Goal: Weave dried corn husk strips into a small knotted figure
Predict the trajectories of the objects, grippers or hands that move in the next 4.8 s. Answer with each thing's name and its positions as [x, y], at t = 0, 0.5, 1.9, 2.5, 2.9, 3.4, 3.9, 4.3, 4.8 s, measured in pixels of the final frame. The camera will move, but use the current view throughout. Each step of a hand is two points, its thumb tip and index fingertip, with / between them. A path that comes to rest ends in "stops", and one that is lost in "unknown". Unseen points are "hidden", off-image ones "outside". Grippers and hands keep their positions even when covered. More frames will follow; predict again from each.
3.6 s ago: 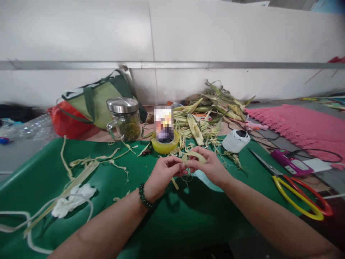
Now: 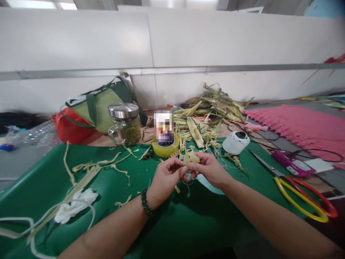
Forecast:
wide pale corn husk strip: [190, 159] [190, 161] [189, 164] [186, 167] [190, 165] [189, 168] [189, 167] [190, 166] [185, 170]

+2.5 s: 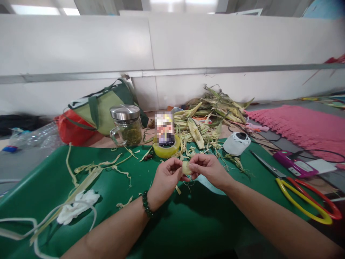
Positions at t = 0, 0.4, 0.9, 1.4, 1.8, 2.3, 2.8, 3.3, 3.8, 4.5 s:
right hand: [187, 167]/[189, 168] [187, 167]/[189, 168] [187, 167]/[189, 169] [189, 166]/[187, 165] [187, 164]/[189, 167] [186, 167]/[189, 167] [186, 166]/[189, 168] [193, 159]/[188, 164] [189, 169]/[189, 166] [188, 165]/[189, 167]

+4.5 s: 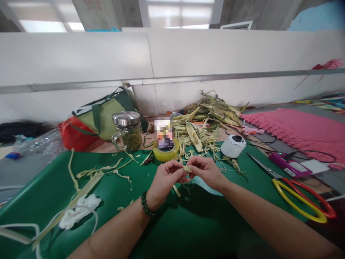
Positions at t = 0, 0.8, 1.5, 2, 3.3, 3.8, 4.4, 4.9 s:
scissors with red and yellow handles: [286, 186] [286, 186] [286, 186] [286, 186] hidden [285, 187] [335, 240] [250, 223]
thin pale thread: [188, 185] [188, 185] [189, 185] [190, 186] [190, 188] [191, 189] stops
right hand: [186, 167]/[188, 169] [184, 170]/[187, 170] [186, 167]/[189, 168] [183, 175]/[188, 173] unknown

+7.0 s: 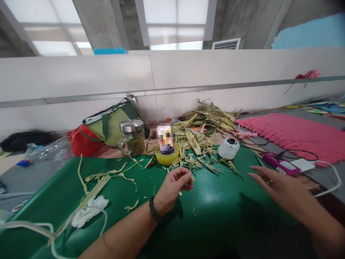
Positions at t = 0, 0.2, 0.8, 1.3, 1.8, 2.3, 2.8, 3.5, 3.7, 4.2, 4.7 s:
wide pale corn husk strip: [192, 176] [188, 173] [181, 165] [181, 164] [181, 164] [179, 165] hidden hidden hidden hidden hidden
cross-shaped knotted corn husk figure: [180, 193] [180, 193] [180, 193] [180, 193] [180, 193] [175, 182] [174, 171] [172, 171] [172, 170] [170, 169] [174, 180]
left hand: [195, 172]/[191, 177] [191, 168]/[187, 172] [183, 162]/[180, 164] [185, 164]/[182, 166] [185, 161]/[181, 164] [172, 183]/[166, 185] [175, 174]/[175, 172] [178, 173]/[180, 175] [179, 172]/[180, 175] [176, 171]/[175, 172] [179, 177]/[180, 179]
right hand: [243, 175]/[239, 173] [199, 179]/[196, 172] [179, 164]/[181, 166] [180, 165]/[182, 164] [181, 164]/[183, 163] [179, 166]/[180, 163] [180, 167]/[181, 169] [177, 170]/[174, 173] [177, 171]/[174, 169] [173, 172]/[175, 161] [176, 175]/[176, 175]

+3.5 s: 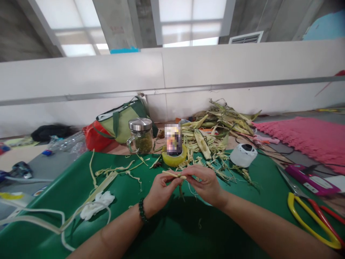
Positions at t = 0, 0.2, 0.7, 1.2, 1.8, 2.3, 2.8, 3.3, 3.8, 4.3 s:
cross-shaped knotted corn husk figure: [179, 177] [179, 176] [176, 174] [180, 187] [184, 191] [182, 186] [179, 181] [163, 167] [164, 166] [166, 169]
thin pale thread: [193, 193] [193, 193] [193, 192] [195, 192] hidden hidden [194, 192] [194, 184] stops
left hand: [185, 178]/[186, 180] [186, 177]/[186, 180] [183, 175]/[182, 176] [186, 183]/[186, 185] [191, 192]/[185, 196] [187, 184]/[185, 190] [186, 179]/[184, 187] [167, 162]/[167, 166] [168, 163]/[168, 167] [171, 166]/[171, 170]
right hand: [185, 175]/[181, 177] [184, 175]/[180, 173] [180, 176]/[183, 165] [182, 180]/[182, 180] [188, 188]/[187, 193] [189, 185]/[185, 189] [184, 180]/[183, 184] [211, 150]/[209, 151] [206, 187]/[202, 182] [195, 175]/[195, 179]

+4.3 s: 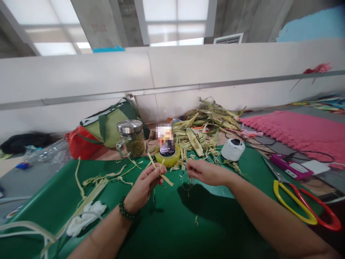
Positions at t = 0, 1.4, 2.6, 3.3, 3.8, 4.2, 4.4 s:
cross-shaped knotted corn husk figure: [158, 171] [173, 182] [173, 187] [162, 177] [172, 181] [159, 175] [154, 174]
thin pale thread: [187, 183] [189, 191] [189, 189] [190, 177] [190, 187] [190, 185] [190, 180]
left hand: [163, 167]/[164, 171] [177, 179]/[178, 183] [177, 184]/[180, 189] [168, 172]/[168, 179] [176, 176]/[180, 174] [163, 169]/[164, 177] [158, 169]/[158, 177]
right hand: [189, 174]/[189, 178] [182, 181]/[182, 185] [185, 173]/[181, 174] [190, 160]/[190, 164] [181, 170]/[182, 175] [181, 170]/[187, 178] [185, 160]/[187, 164]

